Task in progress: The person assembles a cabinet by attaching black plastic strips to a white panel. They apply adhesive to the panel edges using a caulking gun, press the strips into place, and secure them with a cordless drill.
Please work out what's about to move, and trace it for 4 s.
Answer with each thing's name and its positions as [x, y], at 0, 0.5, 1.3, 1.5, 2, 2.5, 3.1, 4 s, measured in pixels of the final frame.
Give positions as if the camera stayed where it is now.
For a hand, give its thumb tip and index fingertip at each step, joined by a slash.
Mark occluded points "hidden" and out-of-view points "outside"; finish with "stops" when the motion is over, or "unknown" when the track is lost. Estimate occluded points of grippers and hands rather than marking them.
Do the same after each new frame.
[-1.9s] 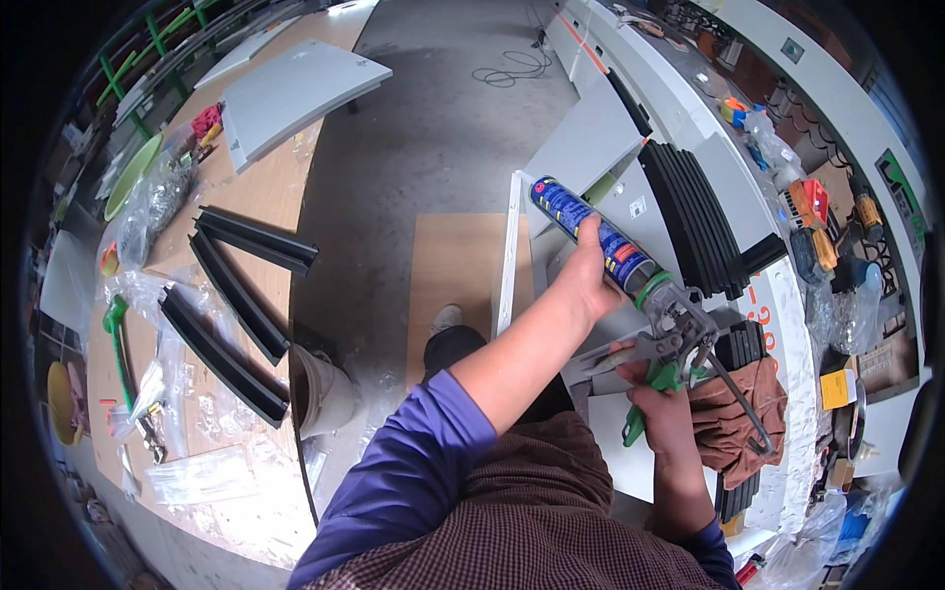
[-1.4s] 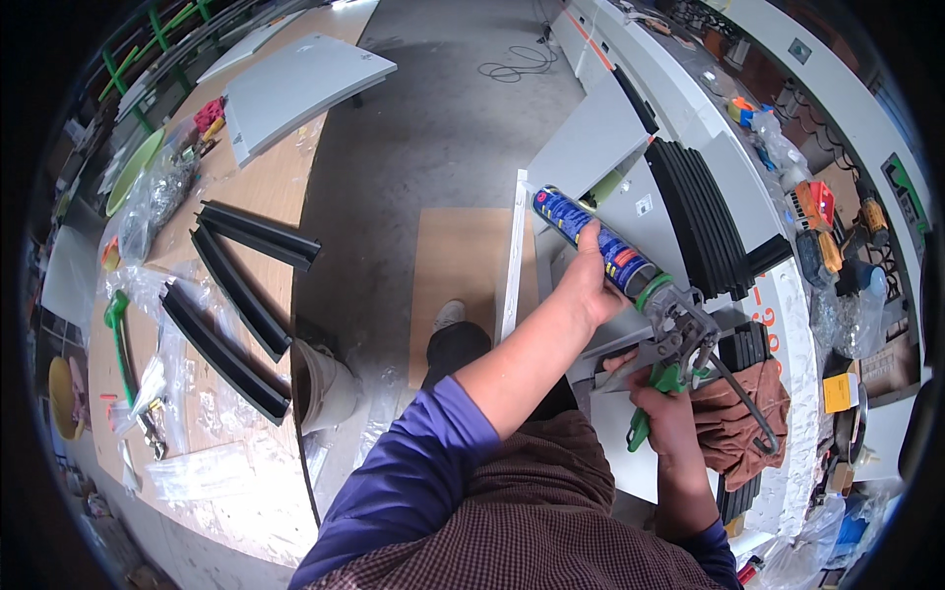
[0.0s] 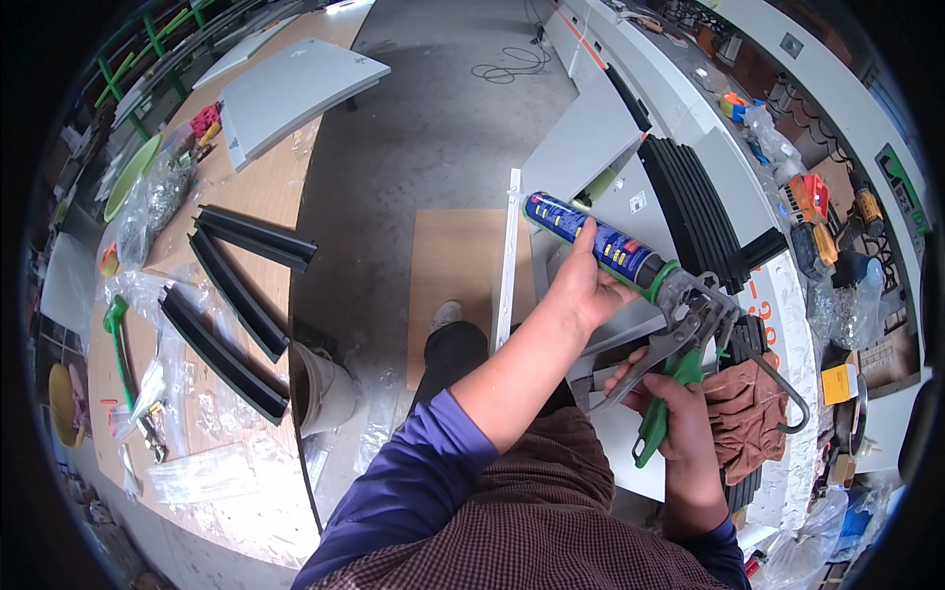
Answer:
green caulking gun with blue cartridge: [660, 283] [672, 295] [660, 278] [658, 268] [676, 307] [788, 398] [754, 439] [771, 415]
left hand: [585, 219]/[623, 235] [613, 237]/[637, 247] [605, 224]/[628, 234] [593, 204]/[621, 222] [622, 194]/[652, 218] [632, 222]/[672, 248] [719, 364]/[722, 366] [399, 303]/[429, 335]
right hand: [649, 377]/[636, 355] [674, 373]/[648, 356] [651, 347]/[632, 330] [637, 353]/[626, 329] [633, 391]/[651, 349] [669, 448]/[664, 401] [697, 461]/[744, 427] [766, 476]/[779, 457]

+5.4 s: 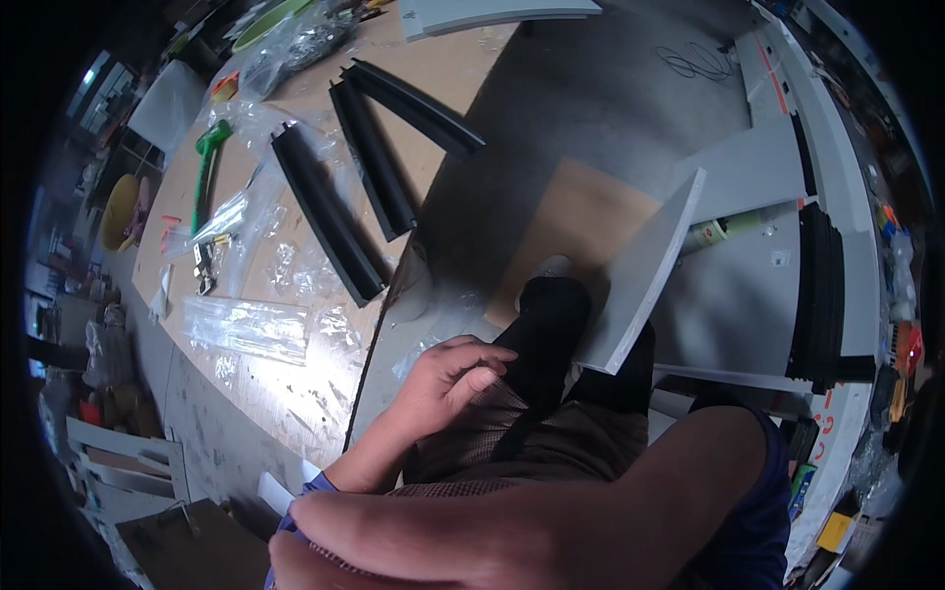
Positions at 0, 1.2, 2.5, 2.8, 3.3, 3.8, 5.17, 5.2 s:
black profile strip: [416, 106] [409, 97] [696, 308] [679, 296] [671, 291] stops
left hand: [497, 374]/[508, 355] [501, 366]/[512, 340] [577, 398]/[602, 327] [586, 379]/[609, 323] [583, 378]/[611, 328] [576, 373]/[607, 328] [584, 375]/[614, 325] [583, 375]/[613, 325]
right hand: outside [455, 136]/[481, 123] [693, 321]/[679, 322] [681, 304]/[663, 303] [673, 304]/[654, 301] [671, 302]/[653, 299] stops

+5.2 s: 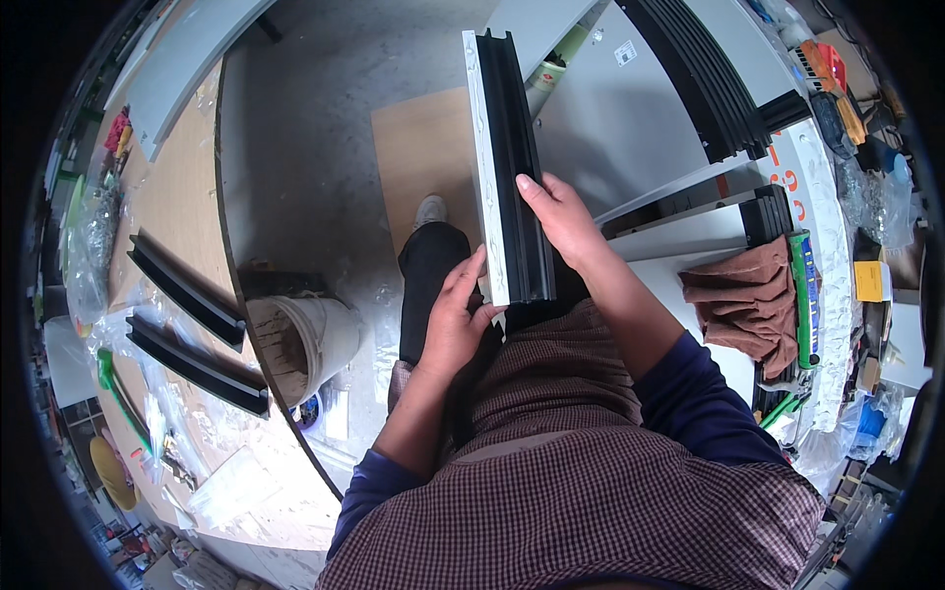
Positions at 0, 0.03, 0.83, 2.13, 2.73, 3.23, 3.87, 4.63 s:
white cabinet panel: [484, 170] [484, 170] [484, 165] [454, 98] [449, 127] [458, 135] [470, 172] [482, 169]
black profile strip: [515, 167] [515, 167] [514, 162] [315, 151] [182, 223] stops
black profile strip: [185, 294] [185, 294] [185, 294] [185, 294] [185, 294] [177, 304] [602, 109] [525, 165]
left hand: [498, 309]/[485, 246] [498, 309]/[485, 247] [499, 314]/[484, 251] [521, 294]/[496, 236] [526, 300]/[510, 258] [512, 285]/[505, 263] [516, 299]/[489, 242] [501, 305]/[485, 247]
right hand: [521, 175]/[509, 186] [521, 175]/[509, 187] [520, 179]/[511, 188] [337, 170]/[353, 161] [196, 279]/[206, 260] [214, 293]/[216, 278] [653, 187]/[638, 151] [549, 186]/[543, 169]

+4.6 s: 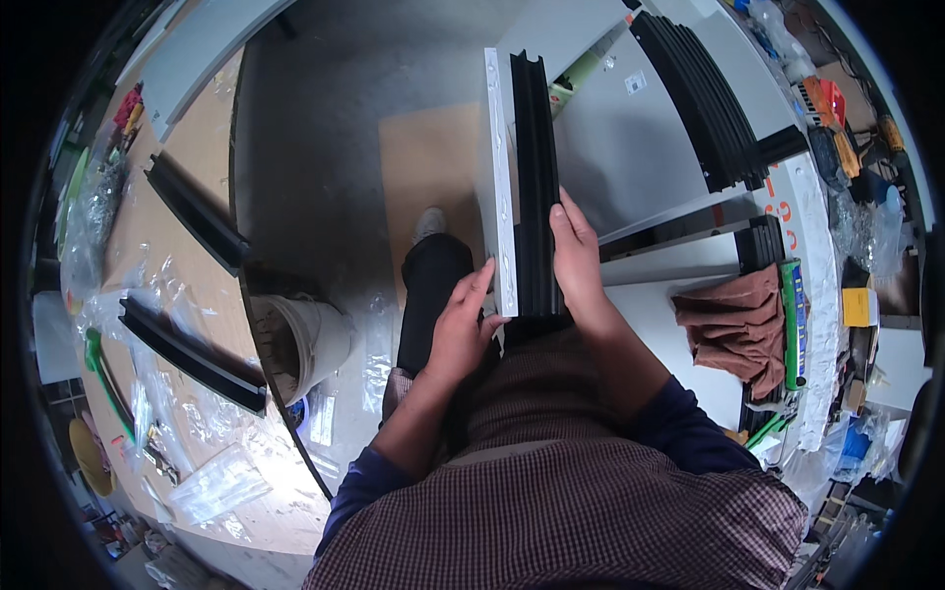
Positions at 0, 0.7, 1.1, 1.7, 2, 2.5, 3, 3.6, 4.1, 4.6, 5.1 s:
white cabinet panel: [499, 184] [501, 179] [503, 177] [483, 135] [474, 129] [478, 165] [478, 132] [462, 177] stops
black profile strip: [536, 184] [528, 182] [530, 183] [274, 199] [189, 257] [169, 282] [169, 282] [169, 282] [181, 266] [203, 248] [269, 216]
black profile strip: [189, 357] [189, 357] [189, 357] [189, 357] [189, 357] [180, 357] [170, 244] [142, 239] [236, 219] [265, 206] [310, 185]
left hand: [502, 319]/[492, 261] [499, 322]/[490, 262] [494, 323]/[488, 264] [516, 308]/[506, 278] [528, 307]/[511, 258] [520, 288]/[516, 255] [531, 305]/[511, 258] [271, 268]/[261, 257] [196, 258]/[195, 262] [214, 310]/[227, 265] [318, 295]/[330, 238]
right hand: [557, 206]/[552, 189] [551, 206]/[547, 187] [554, 208]/[552, 188] [337, 215]/[335, 179] [199, 246]/[198, 221] [214, 363]/[218, 329] [190, 243]/[209, 206] [205, 235]/[220, 225] [405, 272]/[395, 257] [369, 280]/[344, 233] [400, 303]/[402, 228]

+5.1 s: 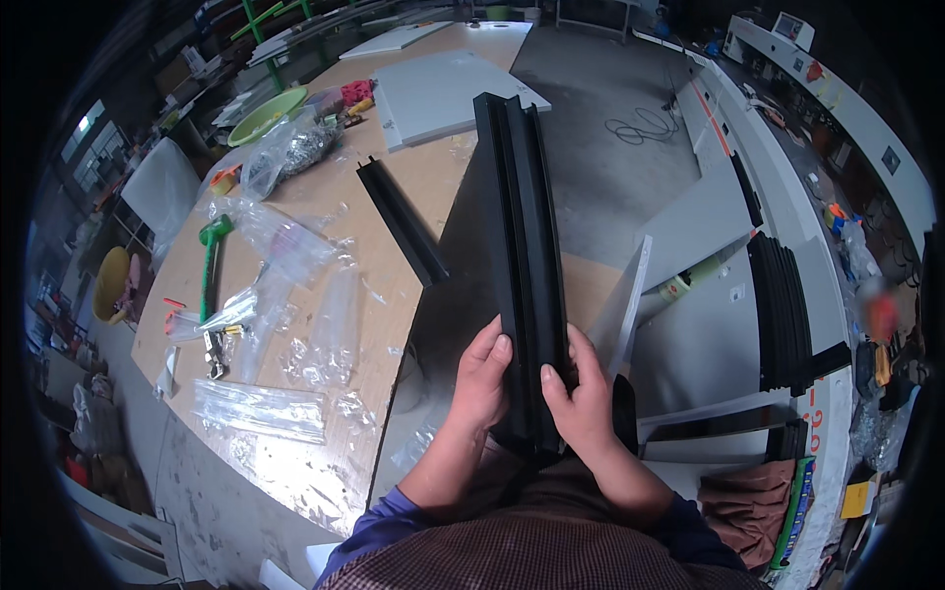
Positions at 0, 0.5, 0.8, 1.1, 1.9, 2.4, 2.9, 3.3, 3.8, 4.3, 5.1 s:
white cabinet panel: [623, 313] [623, 313] [623, 313] [623, 313] [623, 313] [623, 313] [623, 313] [623, 313] [623, 313] [623, 313] [615, 336]
black profile strip: [505, 273] [501, 276] [506, 285] [505, 284] [509, 287] [514, 283] [388, 273] [277, 304] [650, 284] [684, 357] [662, 344]
black profile strip: [540, 273] [532, 275] [538, 285] [537, 285] [539, 288] [541, 283] [487, 267] [372, 314] stops
left hand: [504, 336]/[521, 309] [506, 337]/[524, 309] [508, 306]/[528, 288] [507, 293]/[528, 283] [508, 337]/[531, 317] [509, 335]/[535, 316] [411, 327]/[413, 305] [285, 361]/[300, 322] [523, 370]/[537, 346] [558, 354]/[563, 312] [568, 438]/[584, 384]
right hand: [542, 371]/[566, 329] [543, 363]/[562, 319] [541, 334]/[560, 298] [540, 315]/[552, 292] [542, 364]/[560, 323] [538, 364]/[562, 323] [499, 344]/[517, 307] [399, 320]/[402, 304] [703, 289]/[624, 293] [690, 430]/[689, 390] [665, 369]/[662, 355]

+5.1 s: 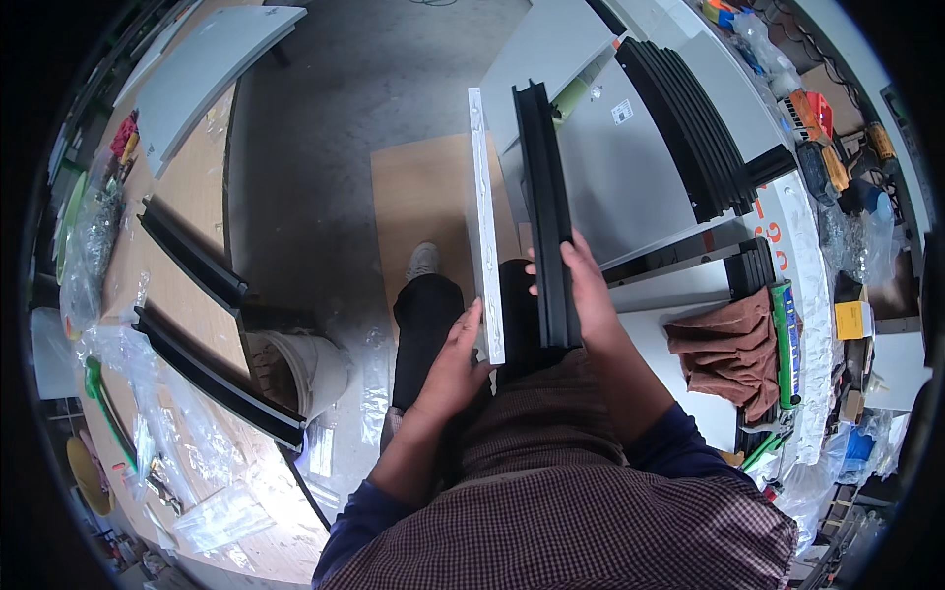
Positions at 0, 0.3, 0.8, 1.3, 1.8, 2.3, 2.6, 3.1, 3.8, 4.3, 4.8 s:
white cabinet panel: [484, 229] [459, 236] [459, 236] [459, 236] [459, 236] [476, 233] [478, 231] [479, 231] [480, 241] [469, 193] [466, 193]
black profile strip: [548, 215] [542, 185] [486, 413] [451, 191] [592, 214] [538, 215] [529, 218] [524, 221] [522, 225] [343, 239] [210, 421]
left hand: [492, 365]/[476, 300] [398, 332]/[395, 317] [490, 411]/[481, 365] [449, 239]/[462, 187] [443, 323]/[444, 314] [502, 364]/[481, 297] [497, 358]/[485, 300] [497, 357]/[486, 298] [506, 357]/[490, 298] [517, 346]/[498, 295] [528, 344]/[515, 307]
right hand: [566, 243]/[556, 224] [597, 312]/[584, 244] [670, 430]/[595, 398] [505, 385]/[534, 251] [623, 269]/[592, 259] [560, 267]/[543, 258] [549, 271]/[532, 262] [542, 274]/[527, 259] [540, 267]/[524, 253] [443, 346]/[423, 313] [196, 326]/[185, 295]

